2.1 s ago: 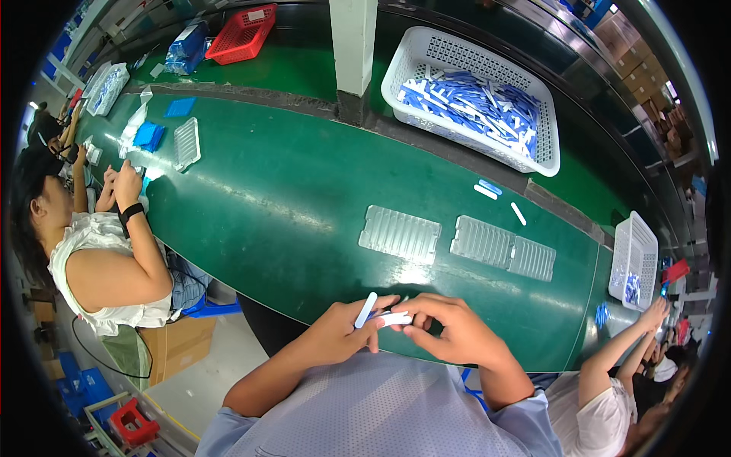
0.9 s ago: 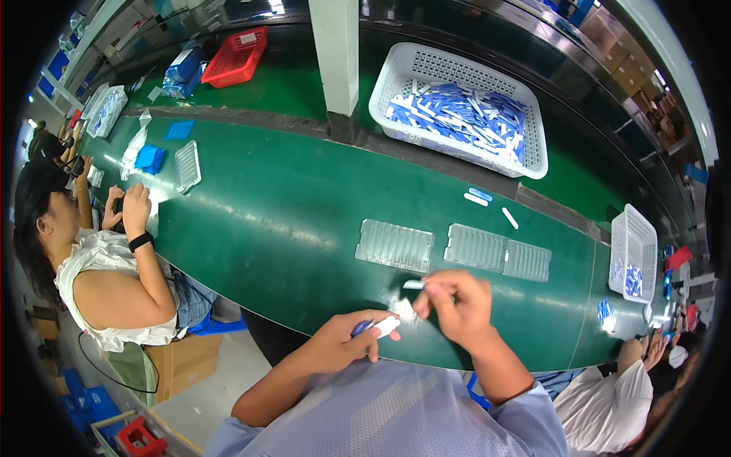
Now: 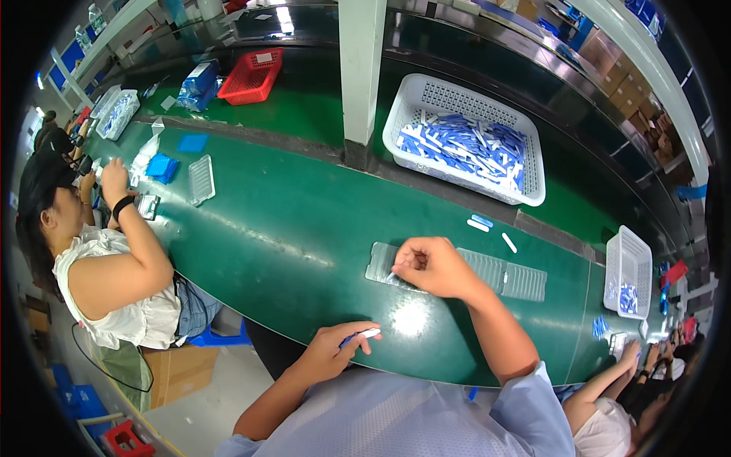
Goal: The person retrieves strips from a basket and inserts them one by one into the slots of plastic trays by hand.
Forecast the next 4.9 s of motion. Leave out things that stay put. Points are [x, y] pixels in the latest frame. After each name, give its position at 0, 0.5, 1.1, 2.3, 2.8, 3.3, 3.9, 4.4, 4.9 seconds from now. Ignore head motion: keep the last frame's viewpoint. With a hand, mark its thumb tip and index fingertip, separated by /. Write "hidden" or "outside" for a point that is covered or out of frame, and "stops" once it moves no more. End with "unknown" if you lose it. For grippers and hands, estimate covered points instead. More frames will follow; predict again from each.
bunch of blue and white strips: [360, 336] [356, 330] [351, 328] [349, 344] [353, 352] [355, 349] [358, 354] [349, 339] [349, 335]
left hand: [363, 335]/[377, 323] [361, 334]/[373, 318] [356, 332]/[370, 319] [363, 350]/[371, 316] [371, 361]/[379, 326] [366, 351]/[377, 349] [366, 354]/[373, 367] [359, 335]/[370, 336] [360, 341]/[372, 345]
right hand: [398, 270]/[402, 266] [413, 242]/[417, 218] [613, 204]/[616, 209] [373, 352]/[366, 339] [387, 357]/[380, 350] [383, 358]/[377, 343] [381, 359]/[378, 348] [377, 335]/[365, 319] [375, 337]/[362, 324]

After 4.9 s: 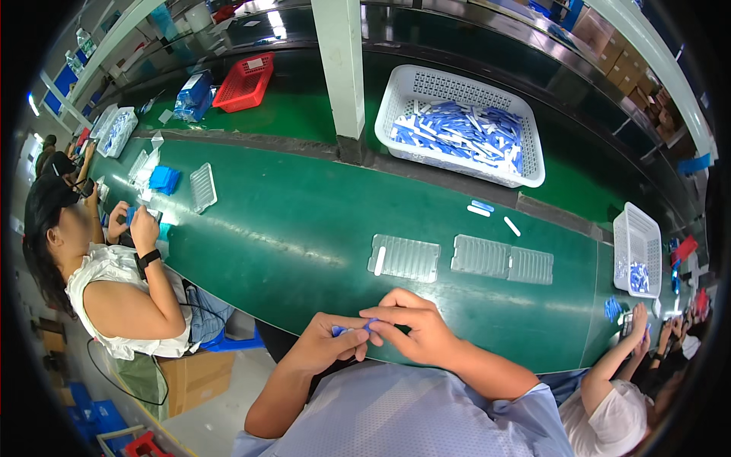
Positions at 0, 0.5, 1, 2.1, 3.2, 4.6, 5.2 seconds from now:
bunch of blue and white strips: [353, 329] [352, 326] [354, 331] [354, 321] [354, 325] [358, 316] [364, 312]
blue and white strip: hidden hidden [361, 316] hidden [388, 256] stops
blue and white strip: hidden hidden hidden [379, 269] [395, 257] stops
blue and white strip: hidden hidden hidden hidden [353, 312] [403, 258] [403, 258]
blue and white strip: hidden hidden hidden hidden hidden [417, 259] [439, 251]
left hand: [365, 334]/[378, 338] [359, 312]/[375, 310] [361, 325]/[377, 324] [357, 310]/[373, 307] [360, 312]/[376, 310] [366, 306]/[380, 300] [373, 306]/[385, 300]
right hand: [378, 329]/[365, 317] [382, 313]/[370, 292] [378, 308]/[377, 307] [386, 276]/[383, 257] [377, 298]/[378, 286] [433, 247]/[429, 258] [459, 244]/[452, 250]

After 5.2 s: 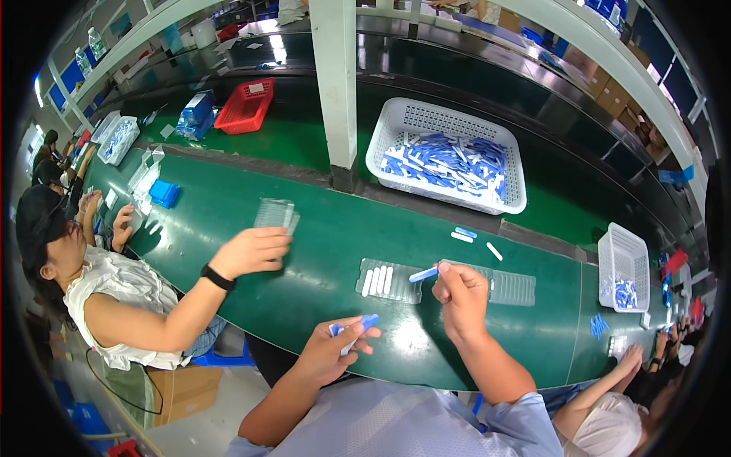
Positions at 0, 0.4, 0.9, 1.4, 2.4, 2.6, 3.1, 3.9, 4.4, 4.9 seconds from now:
bunch of blue and white strips: [352, 330] [354, 327] [361, 305] [366, 311] [340, 321] [337, 324] [339, 326] [370, 341] [362, 336] [364, 337]
blue and white strip: [424, 274] [419, 278] [400, 279] [394, 281] stops
blue and white strip: hidden hidden hidden hidden hidden hidden hidden [385, 336] [451, 265] [418, 279]
left hand: [361, 325]/[372, 319] [359, 328]/[364, 307] [363, 310]/[371, 286] [370, 314]/[378, 292] [349, 315]/[361, 306] [344, 318]/[356, 309] [345, 320]/[358, 309] [382, 340]/[394, 333] [371, 337]/[383, 329] [373, 338]/[385, 332]
right hand: [442, 268]/[435, 274] [440, 272]/[431, 272] [408, 280]/[409, 280] [401, 281]/[401, 257] [423, 273]/[419, 272] [423, 275]/[419, 275] [408, 282]/[409, 254] [397, 331]/[394, 321] [468, 263]/[466, 270] [418, 279]/[423, 279]

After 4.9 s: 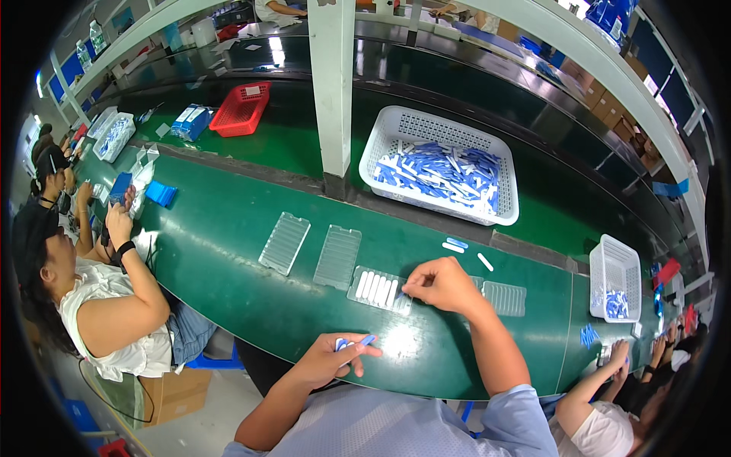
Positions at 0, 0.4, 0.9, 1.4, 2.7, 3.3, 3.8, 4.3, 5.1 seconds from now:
bunch of blue and white strips: [353, 344] [351, 345] [372, 326] [355, 325] [338, 321] [337, 323] [332, 325] [330, 328] [405, 314]
blue and white strip: hidden hidden hidden hidden [419, 298] hidden hidden [405, 297] [406, 288]
left hand: [363, 345]/[374, 339] [361, 347]/[372, 339] [370, 332]/[387, 301] [366, 328]/[376, 321] [348, 322]/[357, 316] [348, 322]/[356, 315] [342, 324]/[352, 316] [342, 328]/[352, 319] [421, 316]/[429, 318]
right hand: [408, 288]/[413, 287] [422, 273]/[431, 286] [432, 279]/[438, 291] [393, 313]/[401, 308] [436, 289]/[440, 308] [400, 322]/[408, 308] [395, 320]/[406, 294] [404, 324]/[412, 307] [423, 315]/[426, 308]

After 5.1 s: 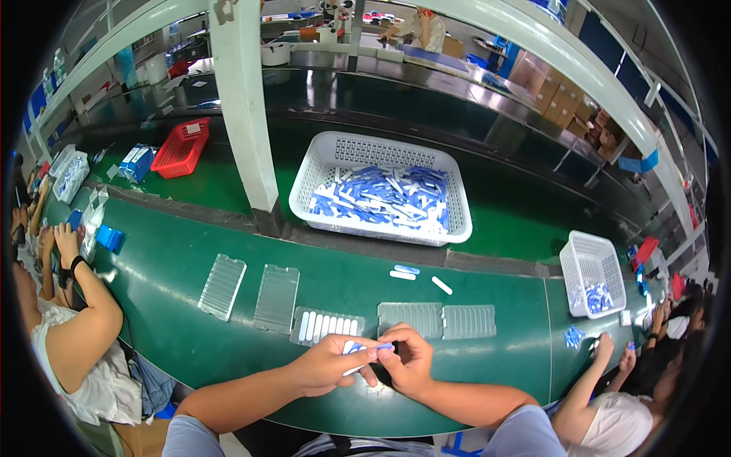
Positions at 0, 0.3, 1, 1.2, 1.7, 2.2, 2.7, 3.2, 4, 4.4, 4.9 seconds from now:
bunch of blue and white strips: [360, 352] [350, 345] [332, 334] [336, 336] [341, 339] [347, 341] [346, 341] [347, 343] [350, 350] [346, 355] [370, 347]
blue and white strip: [383, 346] [397, 325] [409, 302] [405, 323] [393, 318] [393, 318] [393, 318] [392, 318] [391, 321] [389, 319] [392, 327]
blue and white strip: hidden hidden hidden hidden hidden [409, 304] [409, 313] [404, 317] [397, 323] [396, 320] [399, 328]
left hand: [377, 353]/[388, 353] [363, 346]/[379, 344] [343, 329]/[358, 327] [345, 332]/[360, 331] [354, 336]/[367, 330] [358, 344]/[372, 334] [358, 345]/[372, 334] [361, 349]/[376, 338] [370, 359]/[383, 352] [372, 362]/[378, 355] [386, 348]/[394, 326]
right hand: [380, 350]/[382, 342] [414, 316]/[408, 321] [427, 298]/[421, 298] [410, 323]/[411, 322] [398, 309]/[395, 292] [417, 305]/[415, 302] [415, 308]/[412, 309] [394, 325]/[391, 307] [414, 315]/[410, 310] [409, 320]/[402, 295] [411, 335]/[410, 314]

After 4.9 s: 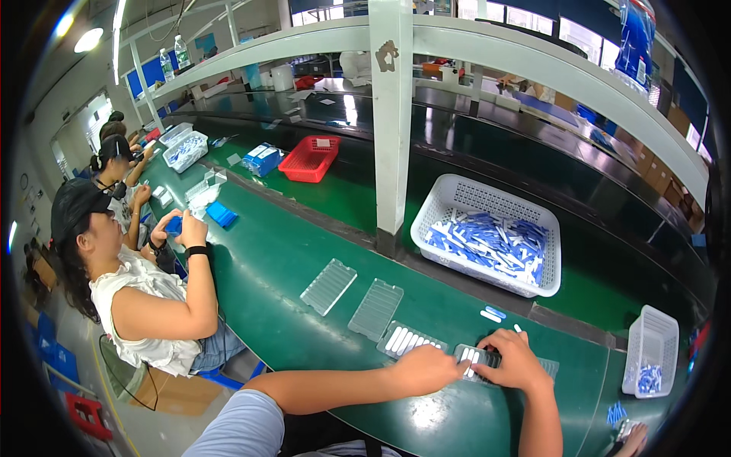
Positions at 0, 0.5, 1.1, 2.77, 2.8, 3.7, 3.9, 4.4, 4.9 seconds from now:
bunch of blue and white strips: [440, 370] [460, 369] [425, 405] [413, 420] [416, 421] [416, 415] [417, 414] [411, 405] [423, 421]
clear slotted plastic tray: [480, 364] [483, 369] [459, 404] [454, 408] stops
blue and white strip: [464, 359] hidden hidden [442, 401] stops
blue and white strip: [469, 361] hidden hidden [449, 402] stops
blue and white strip: [474, 363] hidden hidden [460, 402] stops
left hand: [452, 377]/[465, 359] [462, 377]/[469, 366] [436, 415]/[448, 410] [427, 419]/[439, 427] [427, 420]/[437, 430] [428, 417]/[433, 421] [428, 416]/[433, 420] [420, 415]/[435, 401] [429, 429]/[446, 403]
right hand: [478, 370]/[484, 351] [481, 391]/[485, 360] [447, 416]/[453, 394] [454, 420]/[443, 413] [455, 420]/[442, 414] [475, 413]/[474, 405] [472, 408]/[472, 386] [479, 413]/[486, 410] [461, 425]/[463, 416]

